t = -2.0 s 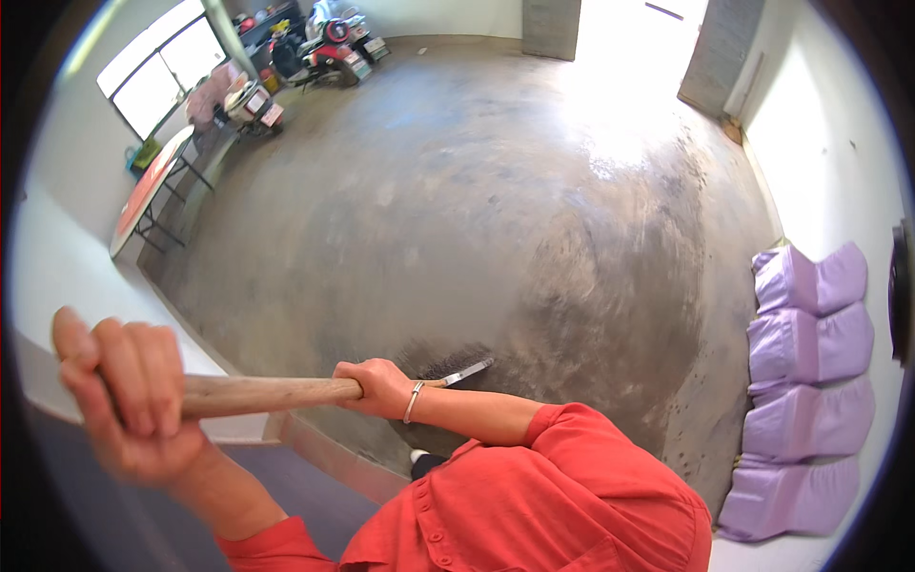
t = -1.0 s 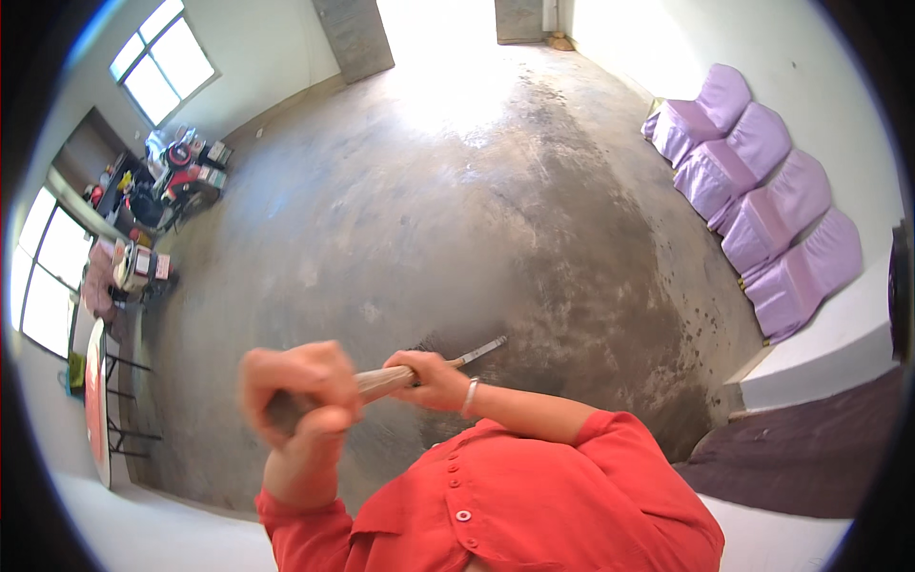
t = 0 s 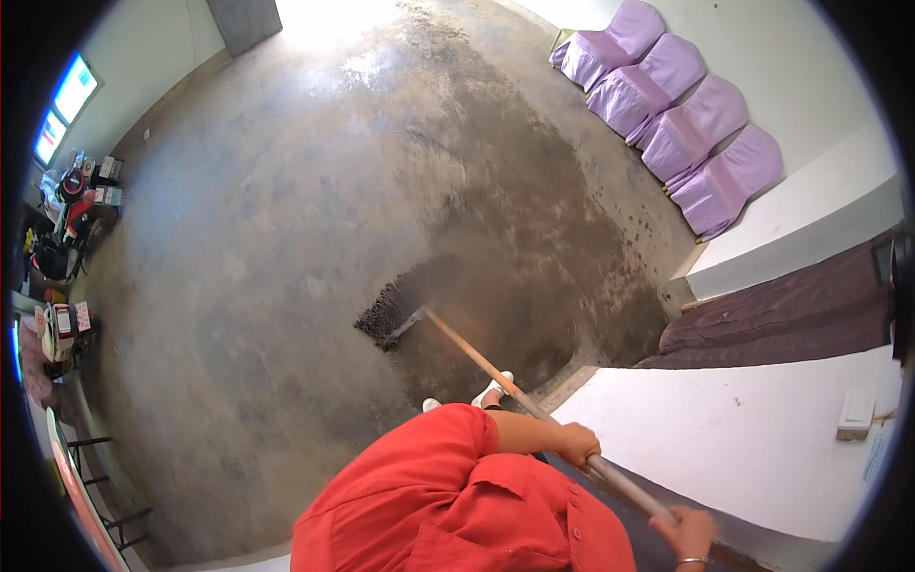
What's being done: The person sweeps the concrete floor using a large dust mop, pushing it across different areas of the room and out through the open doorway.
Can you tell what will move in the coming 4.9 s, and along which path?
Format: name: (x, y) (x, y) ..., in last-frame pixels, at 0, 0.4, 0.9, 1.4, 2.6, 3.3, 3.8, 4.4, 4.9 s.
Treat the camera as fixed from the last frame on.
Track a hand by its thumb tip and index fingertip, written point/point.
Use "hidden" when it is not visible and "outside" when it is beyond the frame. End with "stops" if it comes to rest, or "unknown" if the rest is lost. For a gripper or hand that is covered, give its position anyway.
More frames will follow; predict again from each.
dust mop with wooden handle: (486, 368) (461, 340) (402, 261) (381, 162) (351, 78) (385, 69) (362, 102) (323, 50) (300, 23)
left hand: (586, 472)/(585, 461) (557, 459)/(558, 451) (451, 321)/(455, 306) (322, 339)/(315, 335) (309, 199)/(309, 205) (355, 129)/(351, 137) (327, 122)/(323, 130) (277, 116)/(278, 121) (267, 95)/(268, 100)
right hand: (660, 518)/(678, 513) (619, 515)/(628, 513) (497, 370)/(494, 362) (436, 224)/(440, 224) (394, 109)/(399, 114) (466, 88)/(468, 94) (455, 134)/(453, 141) (366, 59)/(367, 68) (323, 31)/(325, 34)

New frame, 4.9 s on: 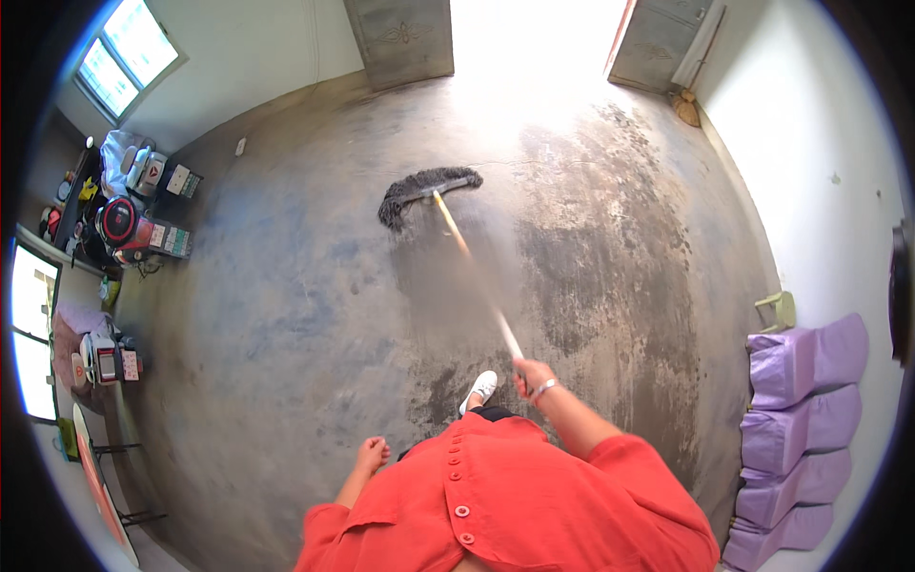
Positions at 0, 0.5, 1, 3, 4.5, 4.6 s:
dust mop with wooden handle: (472, 265) (468, 217) (491, 290) (485, 165) (513, 71) (511, 66)
left hand: (385, 443)/(386, 443) (368, 407)/(368, 407) (384, 361)/(384, 362) (383, 282)/(382, 285) (470, 131)/(468, 135) (478, 112)/(477, 117)
right hand: (515, 357)/(516, 367) (523, 308)/(523, 312) (568, 435)/(569, 429) (501, 263)/(505, 264) (543, 112)/(546, 116) (539, 102)/(543, 107)

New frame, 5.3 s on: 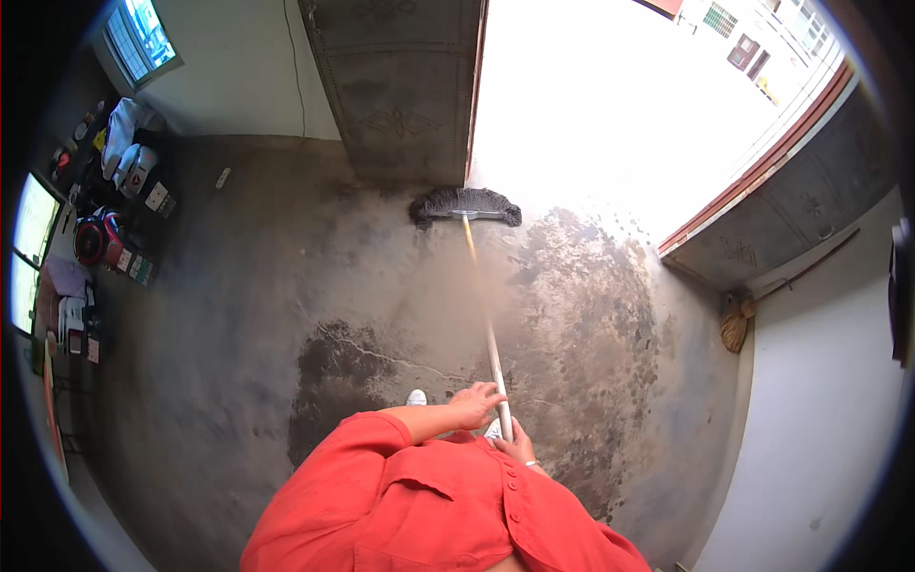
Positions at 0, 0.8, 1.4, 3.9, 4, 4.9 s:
dust mop with wooden handle: (485, 307) (506, 363) (484, 367) (337, 187) (332, 166) (280, 150)
left hand: (490, 420)/(506, 400) (564, 459)/(566, 453) (551, 450)/(553, 446) (411, 230)/(411, 217) (382, 248)/(380, 241) (330, 240)/(329, 250)
right hand: (498, 440)/(513, 416) (614, 556)/(625, 541) (656, 530)/(652, 522) (435, 210)/(438, 204) (422, 175)/(424, 171) (341, 154)/(347, 153)

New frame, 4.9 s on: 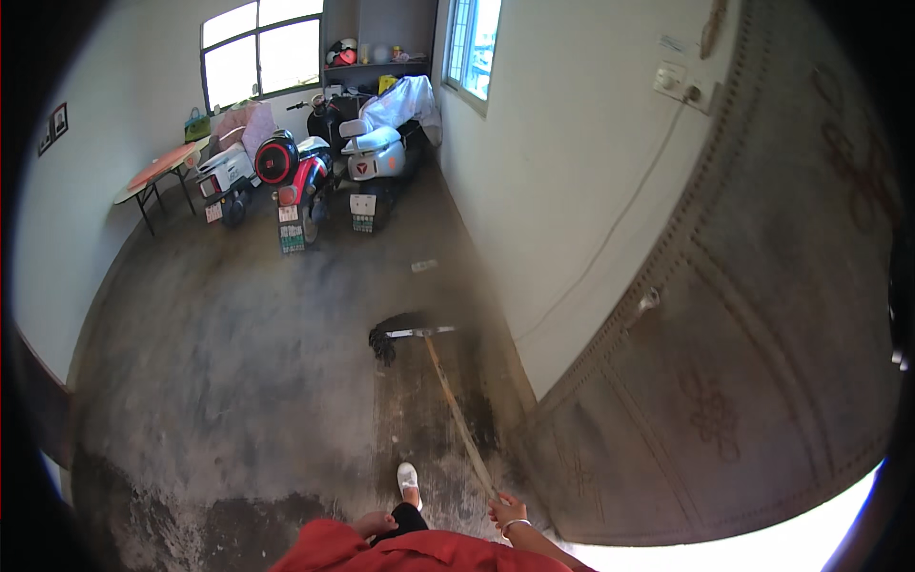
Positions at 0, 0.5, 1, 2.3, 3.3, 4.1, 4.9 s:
dust mop with wooden handle: (453, 406) (433, 314) (444, 385) (363, 394) (443, 509) (278, 459) (209, 441)
left hand: (399, 526)/(389, 530) (377, 463)/(373, 464) (471, 463)/(479, 438) (407, 439)/(410, 432) (554, 538)/(552, 533) (339, 464)/(332, 455) (272, 426)/(285, 424)
right hand: (490, 501)/(499, 495) (457, 381)/(465, 375) (481, 488)/(491, 463) (446, 468)/(450, 454) (689, 527)/(696, 515) (387, 451)/(390, 440) (276, 434)/(276, 431)

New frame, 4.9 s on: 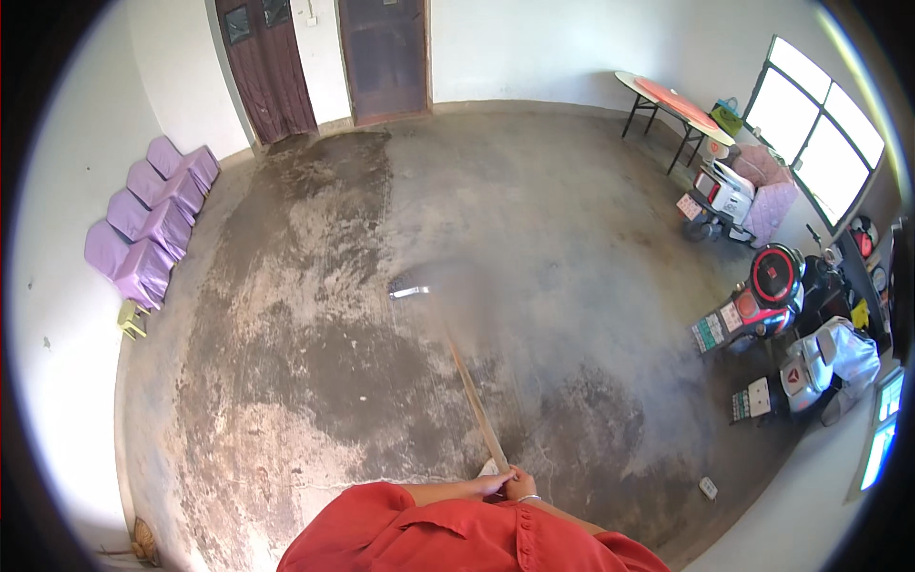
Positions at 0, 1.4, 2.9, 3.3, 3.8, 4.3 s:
dust mop with wooden handle: (466, 379) (405, 194) (390, 105) (383, 88) (362, 80) (344, 93)
left hand: (511, 470)/(517, 480) (428, 223)/(437, 237) (395, 114)/(401, 126) (380, 97)/(383, 105) (348, 90)/(349, 95) (301, 103)/(298, 106)
right hand: (503, 474)/(506, 466) (421, 259)/(430, 262) (391, 126)/(395, 131) (376, 104)/(383, 110) (367, 95)/(366, 99) (398, 115)/(398, 117)

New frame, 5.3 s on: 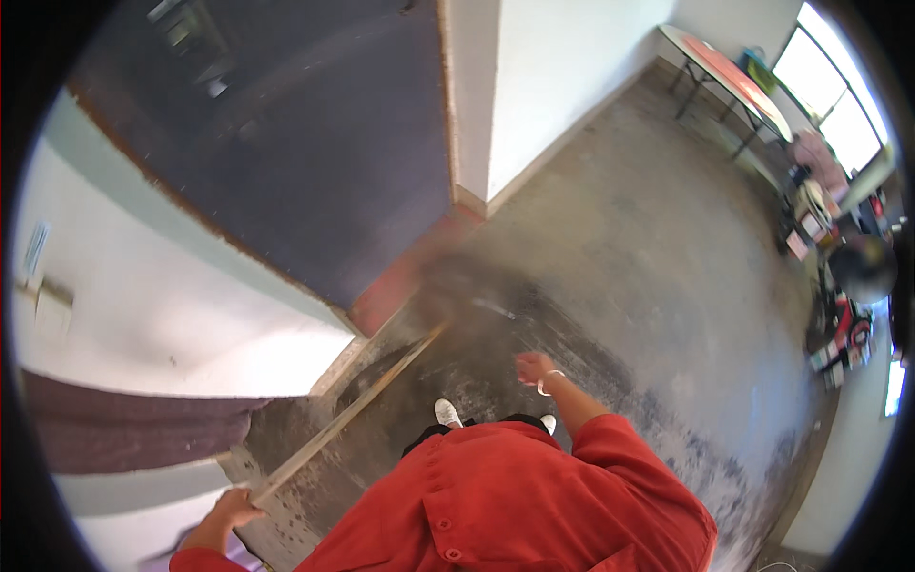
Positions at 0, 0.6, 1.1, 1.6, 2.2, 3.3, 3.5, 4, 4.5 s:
dust mop with wooden handle: (383, 383) (408, 355) (402, 336) (487, 262) (538, 218) (597, 121) (599, 117) (625, 98) (647, 85)
left hand: (263, 515)/(251, 505) (261, 537)/(246, 524) (280, 439)/(270, 432) (419, 345)/(405, 341) (461, 287)/(449, 283) (563, 148)/(552, 148) (568, 147)/(559, 150) (600, 121)/(592, 124) (634, 105)/(629, 107)
right hand: (521, 368)/(517, 365) (357, 446)/(336, 436) (402, 379)/(400, 376) (542, 398)/(544, 400) (582, 320)/(579, 321) (599, 262)/(599, 266) (599, 236)/(598, 241) (626, 213)/(624, 220) (639, 146)/(638, 150)

